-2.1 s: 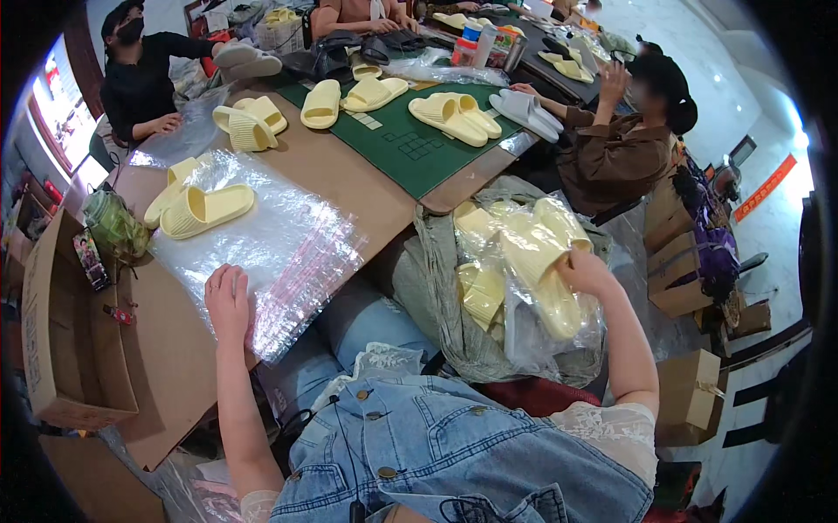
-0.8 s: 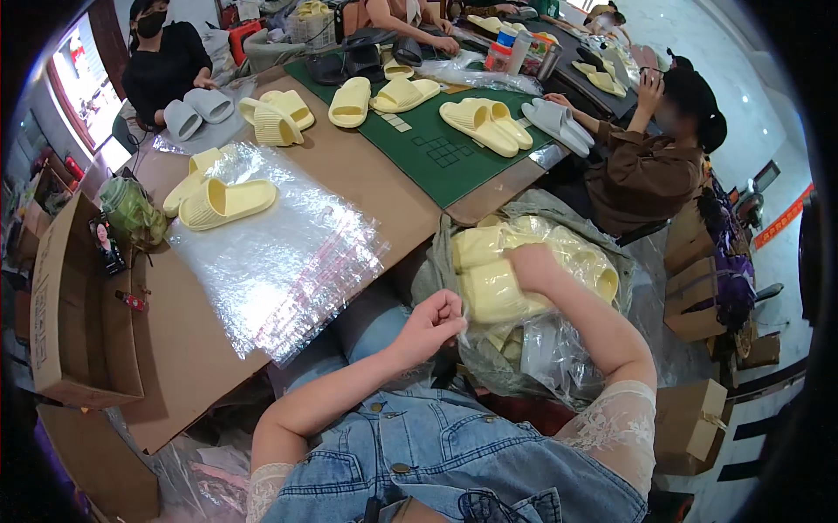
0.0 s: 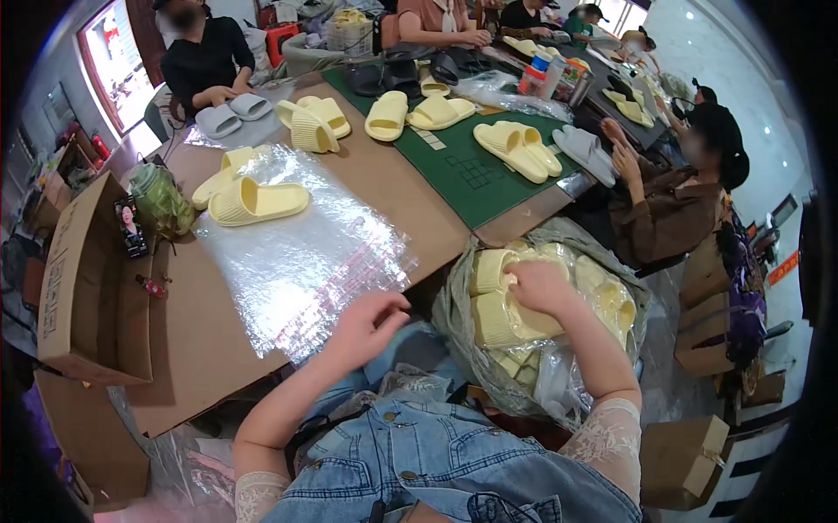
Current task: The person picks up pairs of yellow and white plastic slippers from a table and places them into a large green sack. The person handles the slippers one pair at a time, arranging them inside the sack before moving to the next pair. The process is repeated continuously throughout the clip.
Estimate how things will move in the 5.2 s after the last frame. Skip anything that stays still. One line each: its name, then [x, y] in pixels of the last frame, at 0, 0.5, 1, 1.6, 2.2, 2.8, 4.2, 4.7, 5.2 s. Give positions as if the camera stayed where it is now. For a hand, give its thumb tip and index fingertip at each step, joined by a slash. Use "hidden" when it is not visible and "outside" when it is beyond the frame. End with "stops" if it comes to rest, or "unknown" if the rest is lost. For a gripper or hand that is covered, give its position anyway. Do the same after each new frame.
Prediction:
yellow slipper: [305, 127] [305, 127] [305, 127] [360, 96] [398, 159] [363, 214] [416, 218] [398, 289] [377, 324]
yellow slipper: [323, 116] [323, 116] [323, 116] [323, 116] [323, 116] [323, 116] [437, 238] [416, 255] [394, 274]
left hand: [403, 317]/[401, 305] [323, 291]/[299, 264] [323, 296]/[301, 269] [327, 297]/[305, 269] [322, 293]/[302, 267] [323, 292]/[303, 266] [316, 286]/[304, 270] [306, 278]/[299, 264] [301, 271]/[299, 263]
right hand: [514, 286]/[512, 273] [513, 192]/[523, 177] [356, 169]/[359, 153] [398, 99]/[403, 90] [430, 107]/[422, 101] [378, 144]/[378, 135] [430, 199]/[433, 215] [420, 263]/[422, 274] [397, 300]/[415, 303]

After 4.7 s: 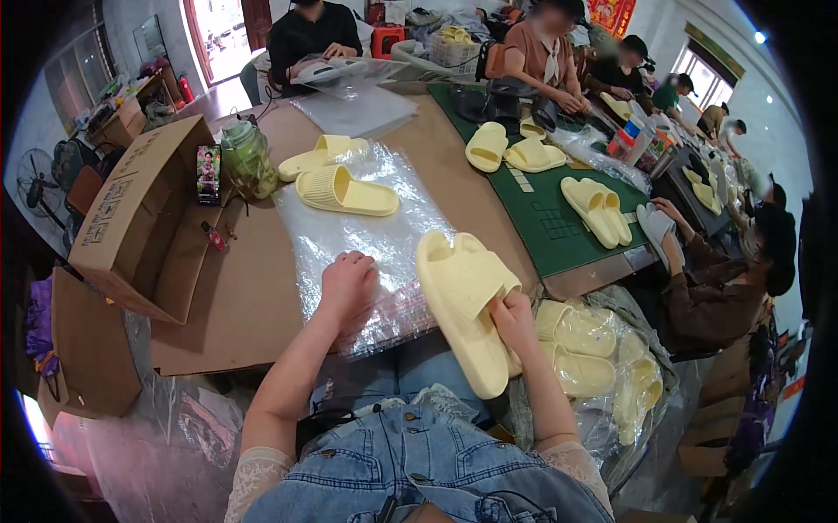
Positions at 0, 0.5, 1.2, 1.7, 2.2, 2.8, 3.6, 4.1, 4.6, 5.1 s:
yellow slipper: [461, 314] [431, 341] [390, 329] [397, 257] [392, 267] [397, 268] [391, 260] [482, 261] [587, 401] [573, 385]
yellow slipper: [490, 288] [466, 300] [441, 303] [456, 252] [443, 259] [440, 267] [444, 248] [550, 249] [630, 385] [623, 382]
clear plastic bag: [369, 248] [376, 248] [387, 263] [423, 256] [422, 269] [422, 272] [412, 262] [500, 264] [607, 394] [598, 381]
left hand: [373, 278]/[370, 263] [371, 271]/[372, 262] [434, 326]/[442, 316] [434, 358]/[443, 352] [426, 356]/[431, 350] [384, 272]/[382, 262] [374, 271]/[374, 267] [355, 263]/[361, 263] [364, 265]/[365, 266] [368, 269]/[368, 269]
right hand: [487, 296]/[485, 306] [457, 324]/[471, 331] [415, 329]/[422, 323] [419, 252]/[435, 265] [414, 283]/[429, 256] [433, 259]/[453, 264] [406, 250]/[415, 255] [518, 255]/[528, 265] [612, 400]/[623, 409] [589, 404]/[597, 411]

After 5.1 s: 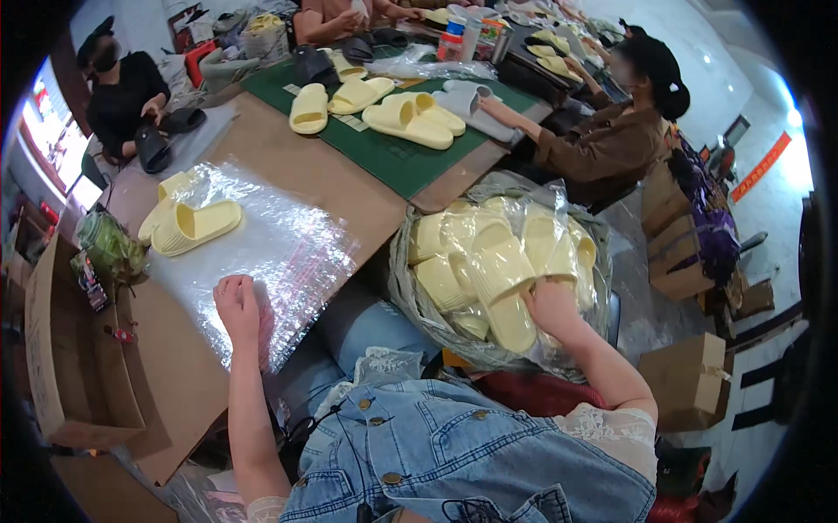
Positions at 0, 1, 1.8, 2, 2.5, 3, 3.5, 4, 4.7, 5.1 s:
yellow slipper: [550, 255] hidden hidden hidden hidden hidden hidden [565, 288] stops
clear plastic bag: [526, 265] hidden hidden hidden hidden hidden hidden [538, 295] stops
yellow slipper: [406, 124] [367, 145] [253, 271] [256, 278] stops
yellow slipper: [432, 114] [395, 123] [261, 208] [261, 212] [264, 216] [264, 216] [267, 214] [277, 219] stops
chair with red backrest and black seat: [537, 392] [537, 392] [537, 392] [537, 392] [537, 392] [537, 392] [537, 392] [510, 474] [525, 492] outside
left hand: [247, 281]/[248, 281] [284, 297]/[264, 277] [237, 299]/[224, 286] [232, 340]/[218, 310] [245, 360]/[240, 329] [244, 374]/[242, 346] [237, 354]/[236, 328] [233, 341]/[232, 312] [227, 339]/[227, 311] [220, 324]/[214, 296]
right hand: [526, 291]/[539, 293] [375, 129]/[390, 125] [263, 244]/[259, 227] [274, 250]/[267, 229] [285, 258]/[278, 243] [281, 259]/[273, 243] [307, 253]/[297, 239] [560, 462]/[573, 435] [609, 458]/[611, 453] [585, 519]/[596, 510]

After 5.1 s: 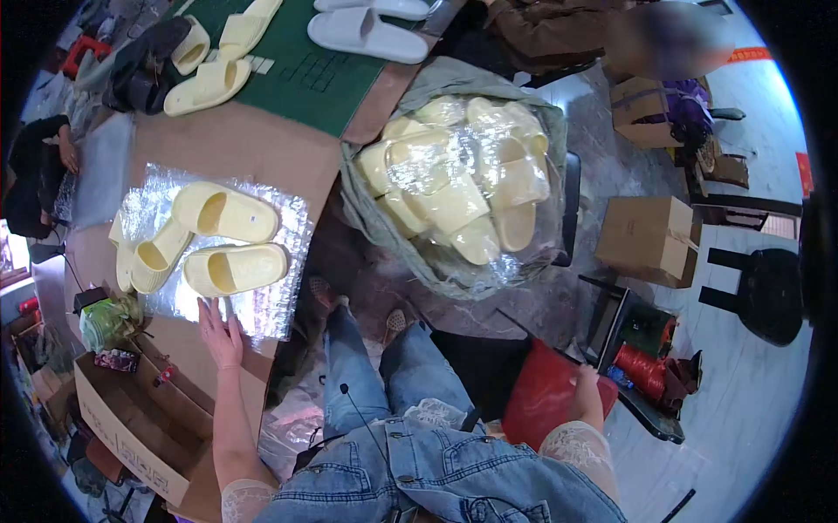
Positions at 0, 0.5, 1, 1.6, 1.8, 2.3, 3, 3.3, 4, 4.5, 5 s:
large green sack of slippers: [456, 180] [471, 182] [479, 178] [474, 161] [469, 166] [491, 212] [465, 263] [454, 266] [453, 262] [452, 252] [452, 250]
chair with red backrest and black seat: [530, 386] [573, 394] stops
left hand: [231, 320]/[214, 302] [407, 249]/[374, 226] [381, 243]/[384, 238] [362, 237]/[364, 231] [372, 229]/[363, 226] [396, 316]/[391, 316] [421, 313]/[407, 303] [431, 274]/[412, 262] [429, 270]/[407, 257] [403, 268]/[375, 289] [395, 274]/[377, 293]
right hand: [572, 374]/[581, 364] [554, 200]/[558, 201] [572, 212]/[570, 217] [550, 114]/[552, 114] [539, 121]/[536, 112] [576, 228]/[572, 214] [496, 298]/[488, 282] [454, 338]/[440, 312] [492, 320]/[484, 301] [523, 266]/[532, 259] [571, 293]/[567, 298]

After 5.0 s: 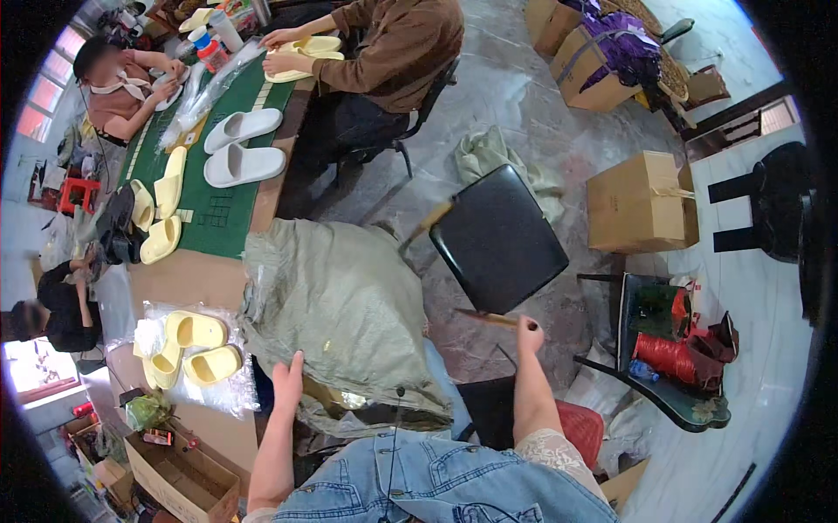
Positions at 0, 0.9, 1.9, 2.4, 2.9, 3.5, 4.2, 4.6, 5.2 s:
large green sack of slippers: [340, 324] [339, 320] [439, 247] [395, 231] [409, 232] [423, 236] [398, 231] [371, 252] [358, 247]
black padded stool with wooden legs: [498, 239] [540, 277] [540, 310] [540, 310] [540, 310] [540, 310] [540, 310] hidden hidden
empty green woven sack: [511, 160] [511, 160] [511, 160] [511, 160] [529, 175] [653, 297] [619, 294] [567, 272] [548, 281]
empty green woven sack: hidden [488, 159] [488, 159] [488, 159] [488, 159] [488, 159] [488, 159] [488, 159] [505, 205]
left hand: [298, 352]/[296, 367] [289, 354]/[285, 351] [388, 295]/[369, 284] [375, 270]/[359, 266] [384, 269]/[379, 271] [398, 238]/[392, 240] [346, 237]/[339, 249] [294, 278]/[287, 278] [310, 262]/[295, 267]
right hand: [524, 317]/[525, 321] [504, 314]/[503, 321] [517, 249]/[519, 247] [519, 216]/[520, 206] [535, 224]/[536, 222] [734, 412]/[729, 410] [592, 228]/[591, 226] [486, 207]/[493, 199] [478, 226]/[484, 228]

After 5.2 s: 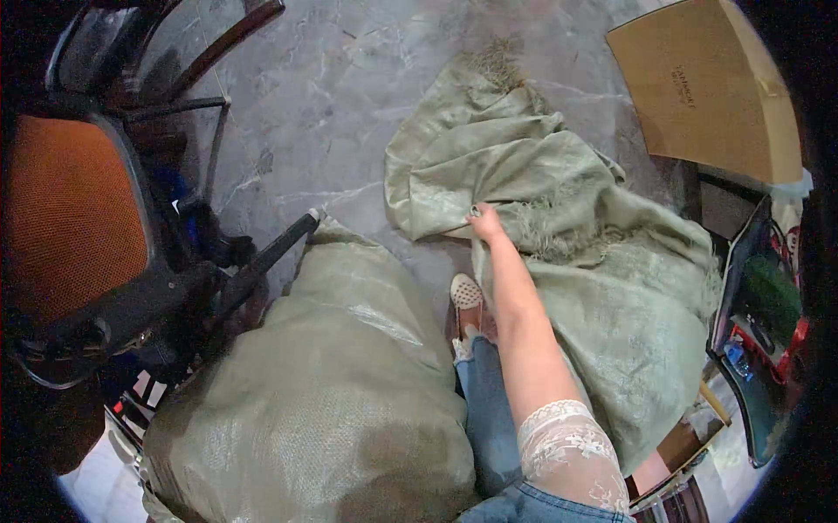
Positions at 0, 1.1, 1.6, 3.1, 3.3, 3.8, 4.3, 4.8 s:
large green sack of slippers: [314, 399] [318, 455] [332, 447] hidden hidden hidden hidden hidden
empty green woven sack: [609, 307] outside [645, 410] [728, 483] [728, 483] [728, 483] [728, 483] hidden
empty green woven sack: [484, 150] hidden [712, 401] hidden hidden hidden hidden hidden
left hand: [284, 514]/[279, 510] [264, 482]/[271, 472] [254, 480]/[262, 468] unknown

